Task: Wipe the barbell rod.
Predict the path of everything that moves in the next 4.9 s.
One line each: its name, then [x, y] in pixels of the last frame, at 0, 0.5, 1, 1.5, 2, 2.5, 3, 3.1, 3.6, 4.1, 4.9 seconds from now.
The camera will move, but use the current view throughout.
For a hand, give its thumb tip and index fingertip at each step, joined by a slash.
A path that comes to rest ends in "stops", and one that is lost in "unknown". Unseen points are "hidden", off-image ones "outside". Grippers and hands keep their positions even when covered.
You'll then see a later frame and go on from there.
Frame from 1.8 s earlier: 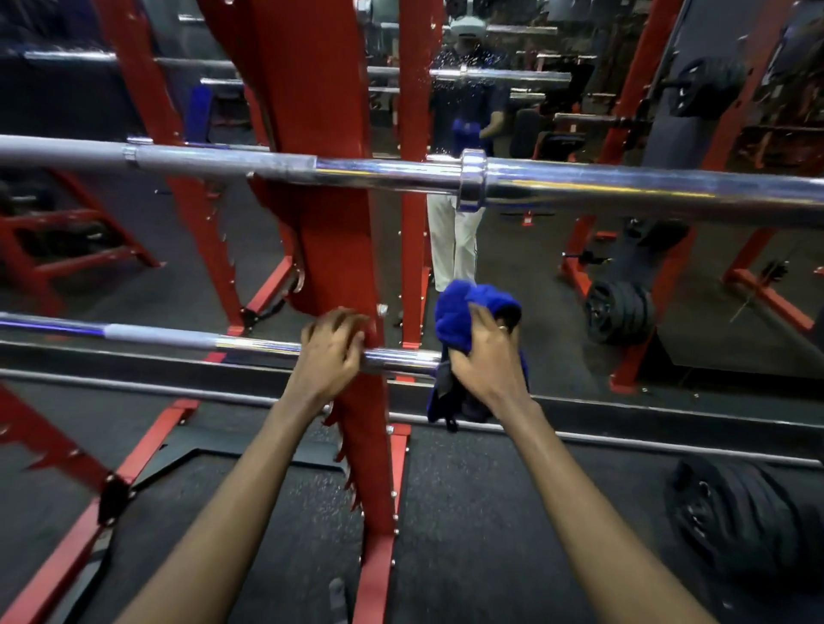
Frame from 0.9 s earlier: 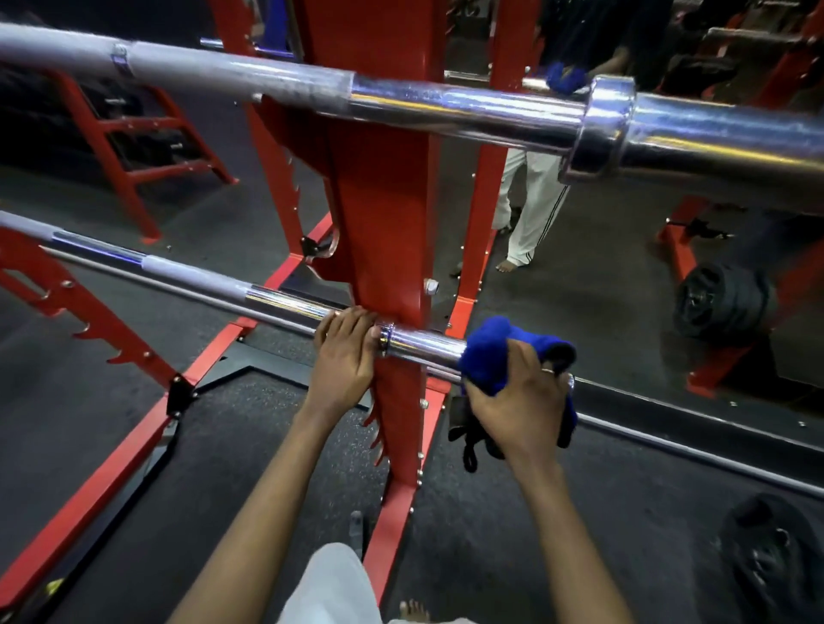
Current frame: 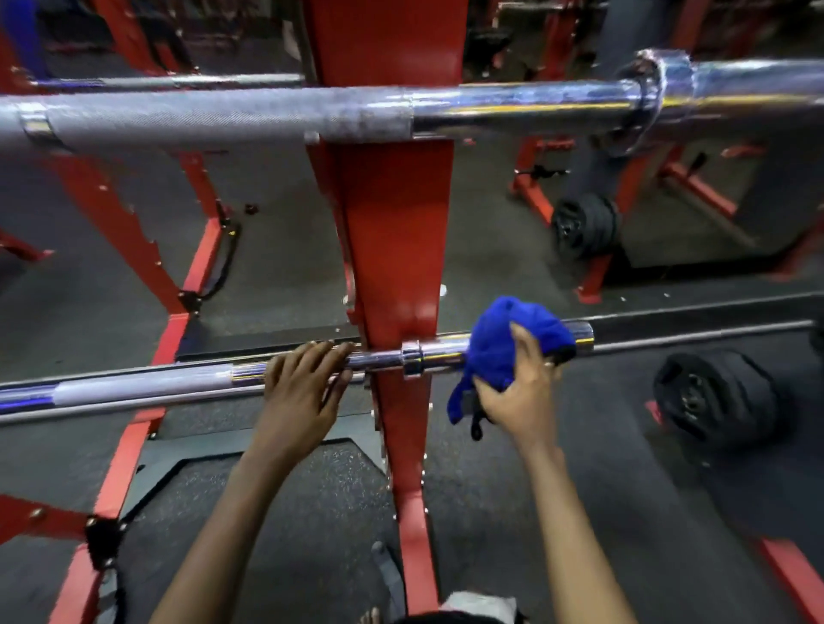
blue and black cleaning cloth: [510, 350] [499, 354] [462, 359] [551, 346] [455, 359] [551, 346] [449, 360] [454, 366] [497, 349] [533, 350] [441, 382]
left hand: [345, 375]/[344, 347] [340, 376]/[338, 348] [348, 371]/[344, 348] [349, 378]/[336, 336] [348, 371]/[331, 348] [347, 373]/[329, 355] [346, 361]/[338, 349] [341, 372]/[330, 342] [343, 375]/[329, 346] [332, 342]/[325, 364] [341, 362]/[326, 349]
right hand: [481, 370]/[509, 325] [466, 373]/[499, 326] [424, 387]/[456, 341] [536, 319]/[560, 323] [439, 400]/[434, 353] [535, 321]/[558, 324] [414, 392]/[436, 344] [424, 401]/[443, 349] [444, 352]/[476, 324] [500, 375]/[527, 330] [447, 426]/[414, 389]

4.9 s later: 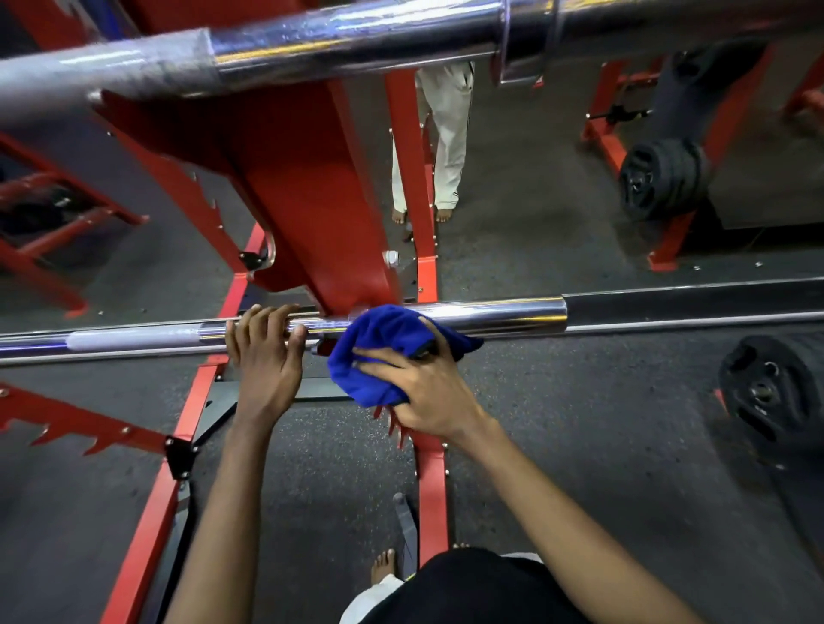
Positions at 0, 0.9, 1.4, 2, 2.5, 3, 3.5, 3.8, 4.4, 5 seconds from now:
blue and black cleaning cloth: [393, 352] [392, 329] [532, 315] [491, 354] [426, 365] [379, 327] [299, 346] [255, 449] [256, 353] [185, 369]
left hand: [296, 327]/[290, 313] [277, 308]/[282, 308] [277, 311]/[288, 314] [277, 310]/[285, 318] [280, 312]/[288, 322] [218, 346]/[235, 317] [159, 329]/[176, 331] stops
right hand: [395, 397]/[361, 357] [379, 380]/[371, 328] [523, 290]/[538, 289] [469, 342]/[436, 334] [407, 349]/[401, 353] [350, 349]/[369, 320] [276, 388]/[279, 341] [264, 391]/[275, 376] [239, 338]/[261, 312] [187, 345]/[213, 314]

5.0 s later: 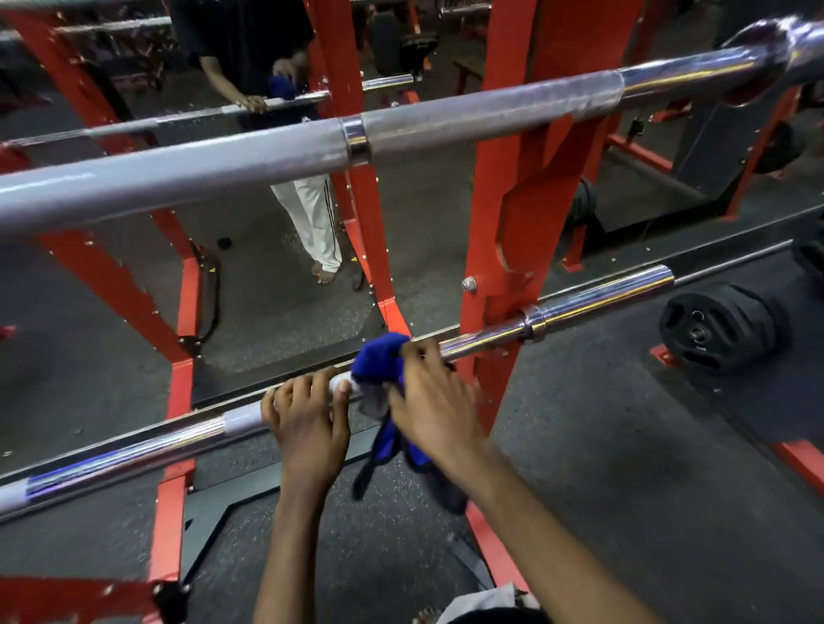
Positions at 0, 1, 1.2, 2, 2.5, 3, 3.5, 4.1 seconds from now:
blue and black cleaning cloth: [397, 405] [473, 343] [421, 361] [401, 366] [420, 358] [423, 366] [474, 361] [443, 367]
left hand: [337, 386]/[330, 379] [303, 408]/[297, 379] [279, 418]/[269, 380] [260, 425]/[265, 400] [264, 416]/[244, 417] [242, 452]/[235, 411] [233, 441]/[233, 410] [230, 419]/[226, 418]
right hand: [395, 380]/[408, 344] [437, 339]/[452, 319] [366, 375]/[391, 343] [364, 376]/[379, 351] [385, 367]/[404, 338] [384, 360]/[404, 341] [438, 338]/[461, 324] [429, 346]/[444, 321]

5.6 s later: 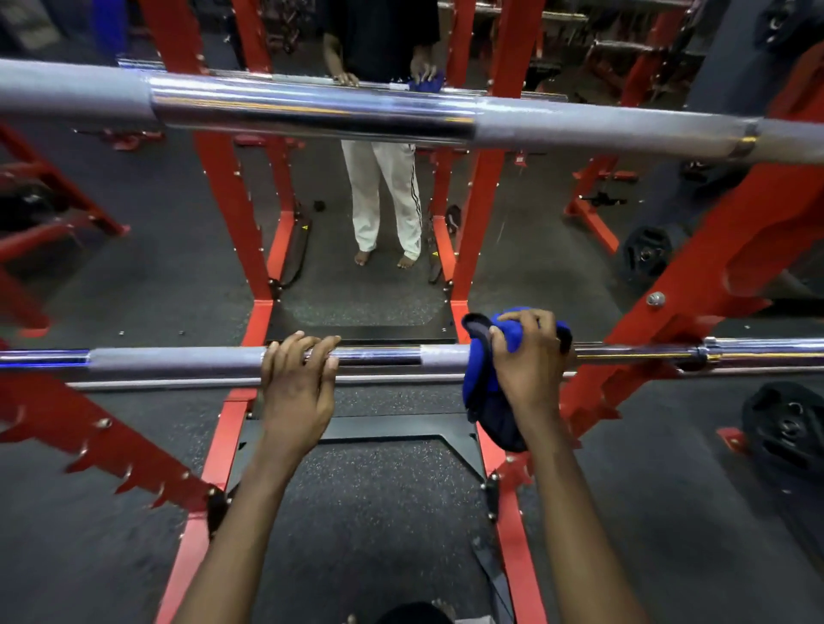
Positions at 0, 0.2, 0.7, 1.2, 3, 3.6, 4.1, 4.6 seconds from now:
blue and black cleaning cloth: [509, 367] [506, 368] [508, 374] [505, 378] [461, 354] [428, 363] [407, 363] [374, 360]
left hand: [326, 361]/[329, 342] [327, 362]/[330, 342] [327, 362]/[330, 343] [327, 362]/[330, 342] [325, 364]/[332, 338] [226, 366]/[236, 337] [148, 358]/[160, 335] [146, 365]/[160, 341]
right hand: [495, 330]/[502, 322] [504, 346]/[521, 319] [532, 348]/[545, 342] [538, 335]/[541, 327] [498, 359]/[486, 346] [397, 369]/[449, 377] [361, 337]/[388, 330] [354, 337]/[381, 308]

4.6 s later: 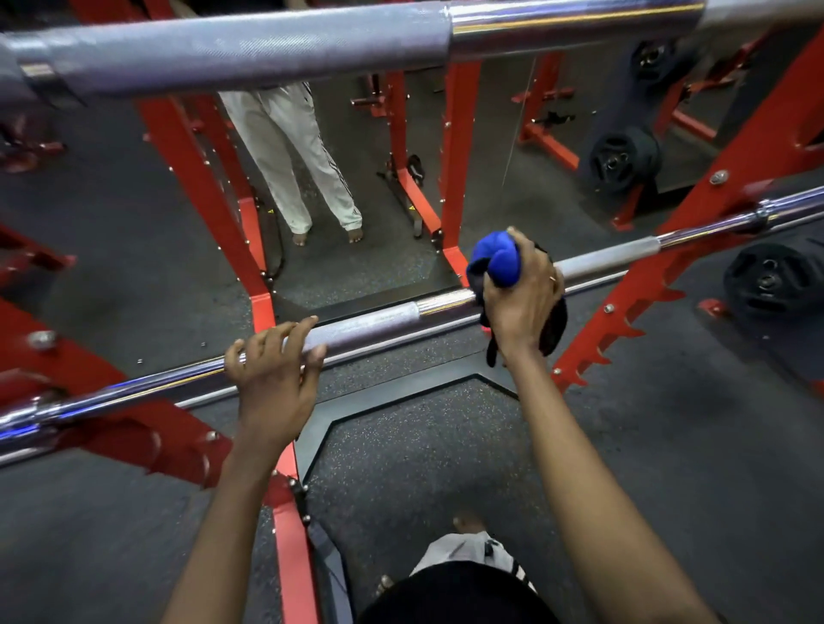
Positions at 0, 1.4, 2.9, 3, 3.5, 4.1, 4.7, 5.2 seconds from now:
blue and black cleaning cloth: [512, 288] [440, 328] [481, 306] [481, 304] [409, 319] [433, 315] [352, 343] [266, 361]
left hand: [313, 347]/[306, 324] [318, 348]/[310, 329] [219, 358]/[225, 345] [218, 358]/[224, 345] [218, 359]/[225, 348] [230, 367]/[225, 331] [158, 399]/[167, 360] outside/[13, 403]
right hand: [488, 273]/[505, 240] [419, 323]/[455, 327] [456, 284]/[455, 280] [455, 283]/[452, 278] [388, 345]/[382, 302] [395, 325]/[416, 288] [290, 337]/[315, 314] [202, 371]/[227, 333]

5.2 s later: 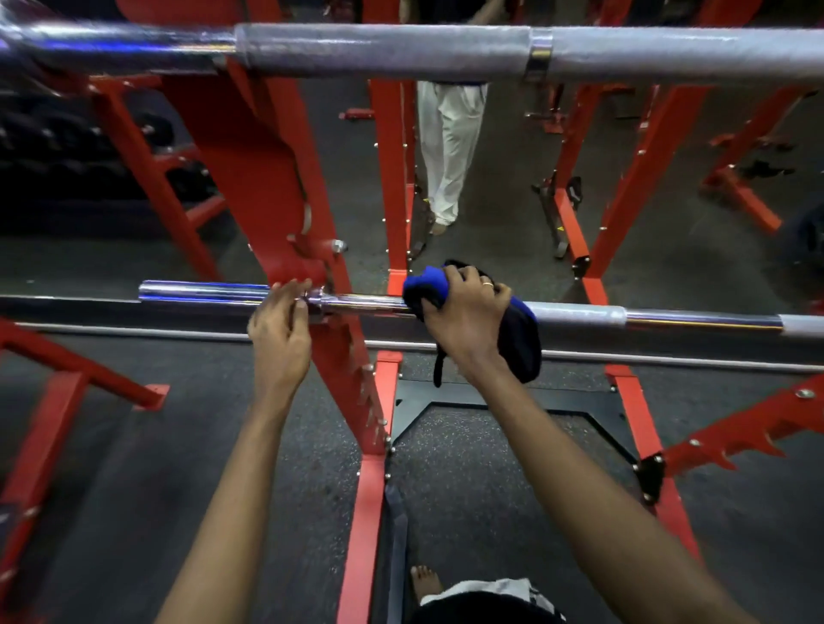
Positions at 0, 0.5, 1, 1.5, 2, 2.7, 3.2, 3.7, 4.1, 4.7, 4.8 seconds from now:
blue and black cleaning cloth: [474, 315] [452, 316] [413, 312] [401, 310] [393, 311] [294, 321] [269, 305] [247, 309] [198, 299] [221, 299] [194, 300]
left hand: [300, 302]/[308, 284] [296, 301]/[296, 282] [299, 299]/[301, 281] [215, 291]/[216, 279] [213, 289]/[220, 284] [164, 283]/[185, 275] [155, 287]/[176, 270] [150, 285]/[172, 265] [140, 280]/[171, 268] stops
right hand: [426, 306]/[448, 283] [414, 328]/[422, 293] [354, 301]/[379, 317] [361, 328]/[364, 291] [337, 291]/[364, 297] [252, 340]/[273, 286] [241, 331]/[269, 282] [217, 321]/[236, 281] [157, 305]/[176, 273] [189, 302]/[215, 269] [164, 307]/[192, 268]

